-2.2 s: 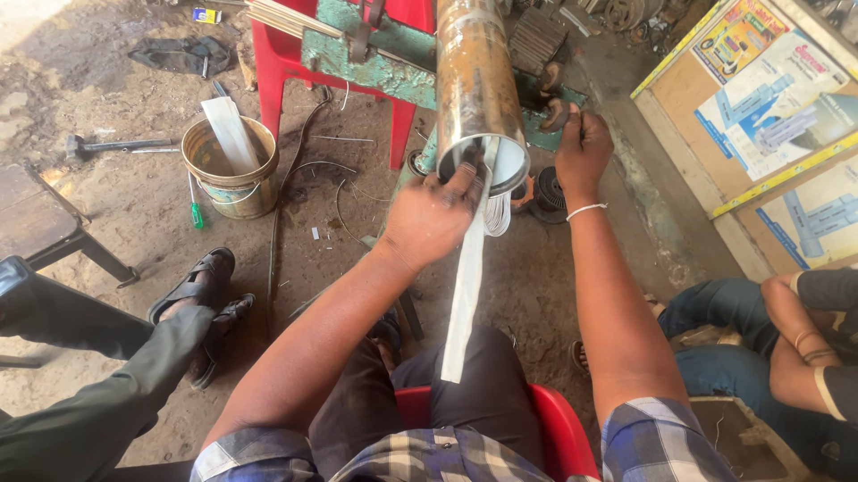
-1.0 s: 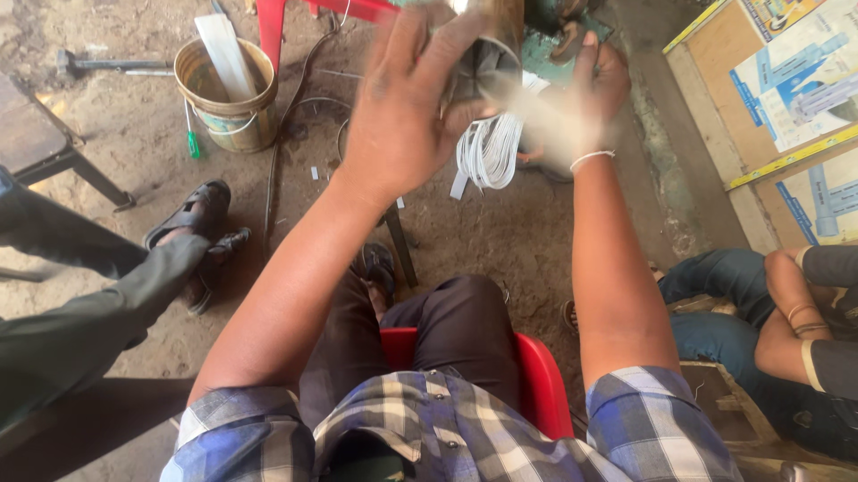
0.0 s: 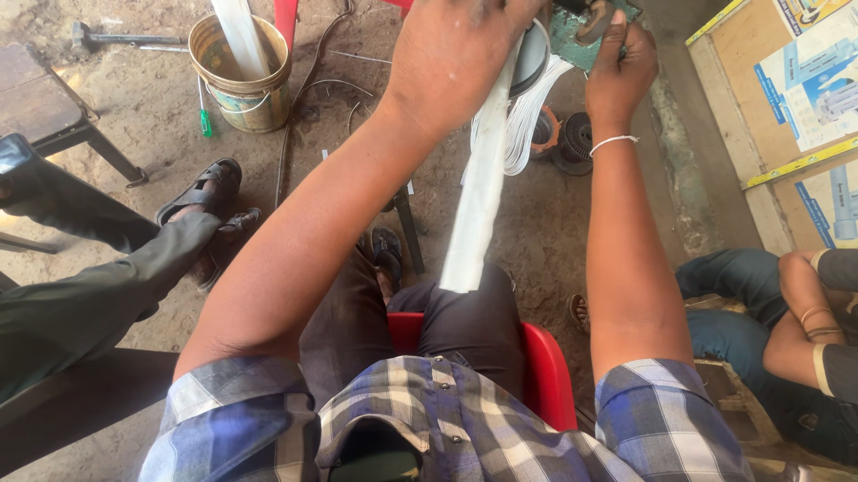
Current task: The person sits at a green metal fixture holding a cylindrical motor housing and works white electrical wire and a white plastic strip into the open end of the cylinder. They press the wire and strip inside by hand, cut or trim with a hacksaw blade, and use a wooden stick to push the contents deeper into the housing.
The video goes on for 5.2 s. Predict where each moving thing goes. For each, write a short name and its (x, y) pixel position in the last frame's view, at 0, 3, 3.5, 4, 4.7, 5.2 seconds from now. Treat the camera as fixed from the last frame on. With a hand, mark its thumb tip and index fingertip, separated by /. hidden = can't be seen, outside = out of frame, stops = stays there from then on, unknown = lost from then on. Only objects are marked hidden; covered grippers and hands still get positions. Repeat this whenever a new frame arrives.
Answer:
rusty cylindrical motor housing: (528, 33) hidden hidden hidden outside outside
green metal swivel fixture: (579, 32) (587, 60) (588, 55) (590, 48) outside (544, 33)
long white plastic strip: (483, 181) hidden hidden hidden (543, 197) (256, 43)
coil of white wire: (528, 118) (528, 118) (528, 118) (528, 118) (525, 142) (521, 165)
right hand: outside/(613, 36) (622, 26)/(614, 45) (622, 22)/(612, 39) (622, 27)/(605, 41) (657, 13)/(646, 44) (551, 117)/(602, 88)

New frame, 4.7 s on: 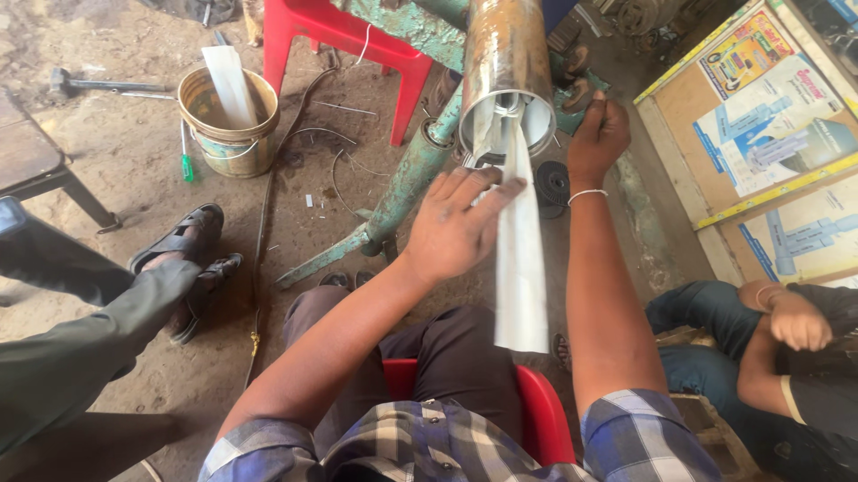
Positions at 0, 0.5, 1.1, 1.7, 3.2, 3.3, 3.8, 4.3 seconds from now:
rusty cylindrical motor housing: (507, 64) (462, 33) (539, 93) (469, 76) (467, 69) (466, 70) (472, 67) (475, 65)
green metal swivel fixture: (442, 33) (511, 101) (445, 94) (478, 69) (477, 60) stops
long white plastic strip: (519, 234) (272, 106) hidden hidden hidden hidden hidden hidden
coil of white wire: (490, 202) (500, 207) (396, 216) (366, 131) stops
left hand: (495, 216)/(514, 178) (425, 258)/(423, 231) (473, 244)/(476, 213) (439, 140)/(444, 83) (444, 141)/(430, 90) (444, 141)/(430, 88) (453, 142)/(436, 86) (456, 144)/(440, 89)
right hand: (601, 86)/(595, 109) (522, 167)/(562, 145) (406, 334)/(402, 322) (415, 321)/(409, 305) stops

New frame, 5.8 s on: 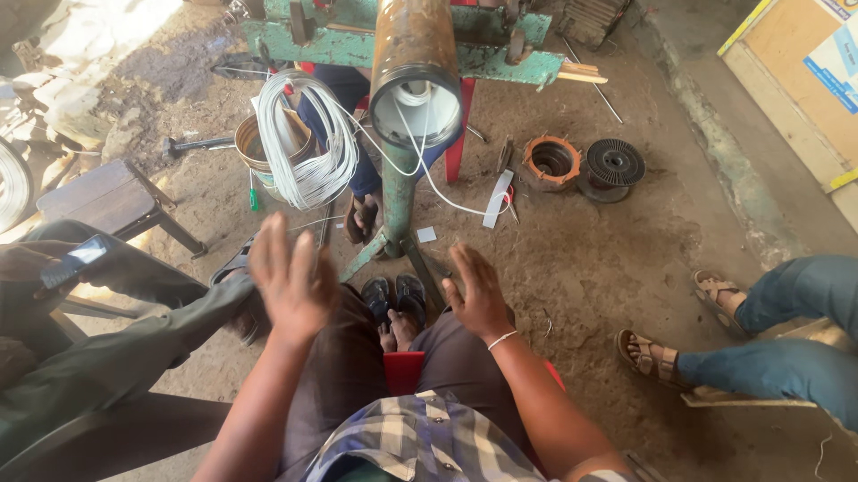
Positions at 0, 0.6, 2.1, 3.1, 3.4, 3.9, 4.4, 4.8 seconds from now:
left hand: (322, 250)/(304, 227) (278, 371)/(260, 344) outside (210, 459)/(205, 480) (202, 360)/(196, 355) (354, 210)/(359, 188) (378, 246)/(401, 225) (441, 177)/(436, 109)
right hand: (446, 282)/(452, 251) (525, 280)/(599, 236) (529, 335)/(522, 338) (550, 331)/(551, 324) (590, 236)/(664, 204) (497, 142)/(526, 88) (441, 266)/(438, 257) (594, 47)/(589, 36)

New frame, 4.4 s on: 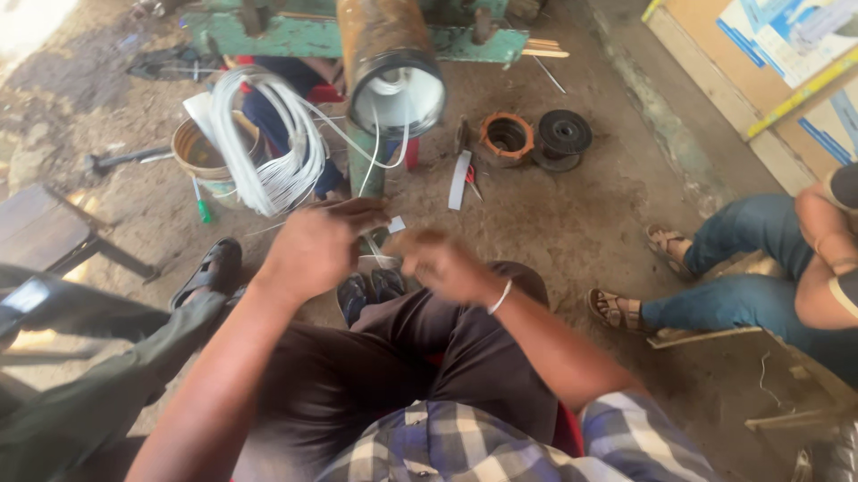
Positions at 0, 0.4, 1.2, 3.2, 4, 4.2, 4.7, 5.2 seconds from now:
rusty cylindrical motor housing: (387, 48) (387, 48) (392, 40) (392, 66) (392, 68) (387, 51) (382, 36) (385, 44)
thin wooden stick: hidden (526, 37) (546, 24) (705, 92) (574, 191) (571, 190) (590, 219) (603, 236)
left hand: (359, 240)/(380, 216) (415, 165)/(404, 98) (387, 142)/(399, 85) (391, 121)/(392, 75) (392, 119)/(388, 76) (391, 118)/(388, 73) (390, 120)/(388, 80) (392, 125)/(390, 88)
right hand: (422, 252)/(417, 244) (538, 24)/(532, 14) (611, 9)/(608, 8) (574, 53)/(566, 50) (458, 177)/(454, 180) (456, 176)/(455, 180) (488, 168)/(486, 166) (486, 162)/(491, 152)

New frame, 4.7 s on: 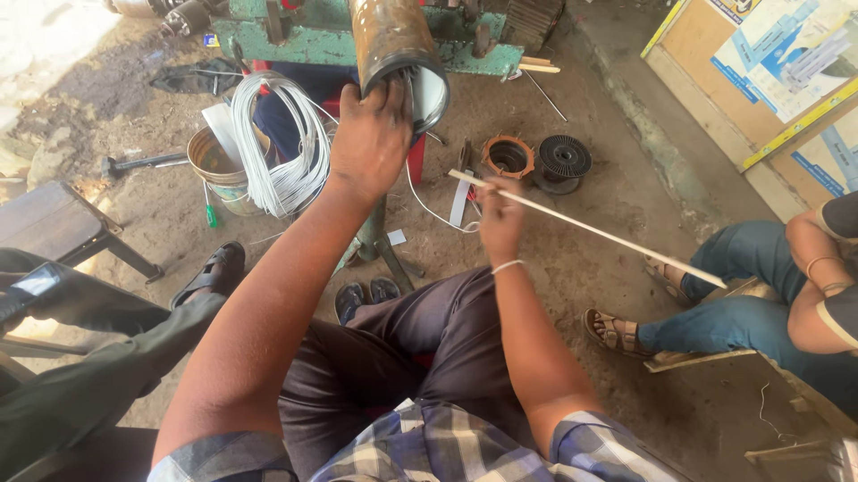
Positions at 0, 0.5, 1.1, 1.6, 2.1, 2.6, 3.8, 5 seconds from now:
rusty cylindrical motor housing: (395, 47) (398, 54) (389, 46) (390, 37) (390, 37) (389, 39) (391, 50) (390, 65)
thin wooden stick: (587, 229) (597, 231) (514, 242) (462, 258) (486, 237) (459, 221) (449, 188) (424, 141)
left hand: (398, 124)/(399, 87) (400, 129)/(400, 95) (398, 129)/(397, 93) (401, 130)/(398, 94) (401, 129)/(399, 95) (402, 129)/(400, 97) (400, 133)/(393, 100) (394, 132)/(388, 100)
right hand: (489, 177)/(488, 176) (487, 160)/(492, 151) (440, 143)/(445, 128) (440, 160)/(426, 128) (433, 147)/(429, 125) (436, 146)/(422, 119) (428, 136)/(423, 106) (414, 115)/(408, 92)

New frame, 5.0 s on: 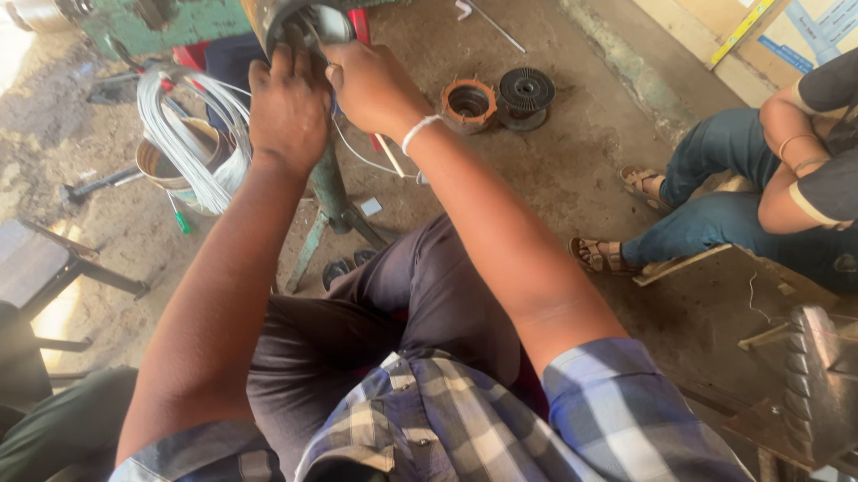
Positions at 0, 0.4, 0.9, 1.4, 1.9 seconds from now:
thin wooden stick: (351, 94) (343, 87) (337, 77) (329, 64) (320, 45)
right hand: (332, 67)/(322, 44) (324, 53)/(317, 33) (316, 40)/(306, 23) (316, 49)/(307, 30) (326, 57)/(315, 35)

